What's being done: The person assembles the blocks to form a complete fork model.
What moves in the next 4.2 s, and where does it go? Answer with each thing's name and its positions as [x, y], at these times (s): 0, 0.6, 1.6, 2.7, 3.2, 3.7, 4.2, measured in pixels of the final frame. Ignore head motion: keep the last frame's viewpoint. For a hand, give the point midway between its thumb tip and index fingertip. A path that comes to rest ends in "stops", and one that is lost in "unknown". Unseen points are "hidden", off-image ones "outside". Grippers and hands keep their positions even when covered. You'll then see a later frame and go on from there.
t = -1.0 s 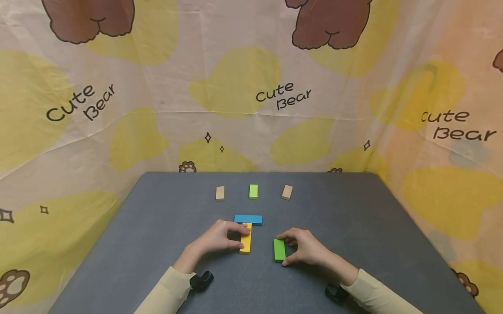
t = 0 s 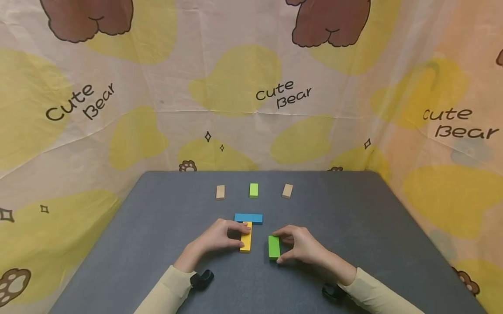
green rectangular block: [274, 248] [265, 253] [253, 261] [249, 262] [246, 262] stops
right hand: [271, 249] [263, 255] [251, 263] [246, 266] stops

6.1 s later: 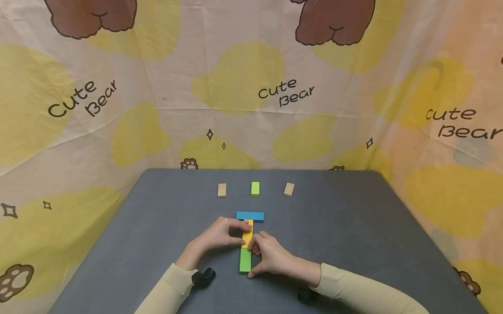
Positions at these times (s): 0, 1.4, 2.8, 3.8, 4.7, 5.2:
right hand: [245, 265] [279, 198] [287, 188] [286, 190] [286, 189] [281, 188]

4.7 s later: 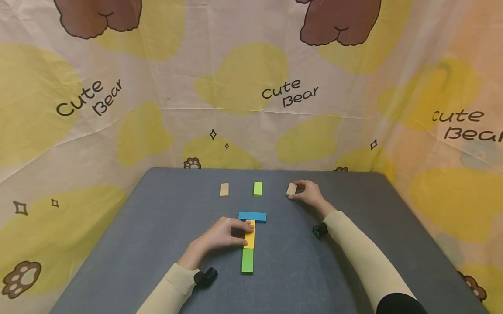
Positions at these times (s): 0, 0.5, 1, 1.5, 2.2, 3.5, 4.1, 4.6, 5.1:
natural wood block: [292, 189] [287, 187] [280, 188] [276, 191] [270, 197] [267, 204] stops
right hand: [289, 190] [284, 188] [277, 189] [272, 192] [267, 197] [264, 204] stops

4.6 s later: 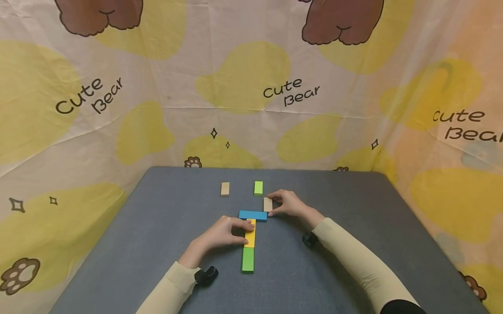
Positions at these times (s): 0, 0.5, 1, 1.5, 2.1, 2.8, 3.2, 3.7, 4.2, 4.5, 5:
right hand: [265, 206] [265, 206] [266, 207] [266, 206] [266, 207] [267, 207] [267, 207] [267, 207] [268, 200] [267, 192] [260, 184]

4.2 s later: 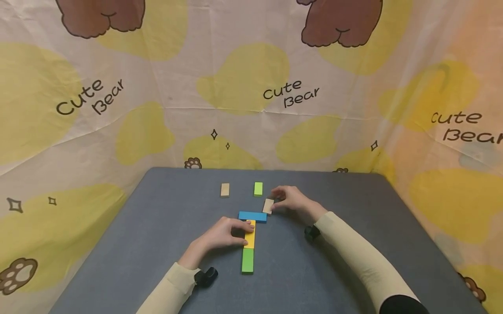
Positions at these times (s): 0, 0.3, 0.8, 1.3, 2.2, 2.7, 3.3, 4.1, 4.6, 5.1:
right hand: [268, 201] [267, 193] [260, 185] [257, 186] [253, 189] [253, 190] [256, 189] [256, 188] [255, 189] [254, 193]

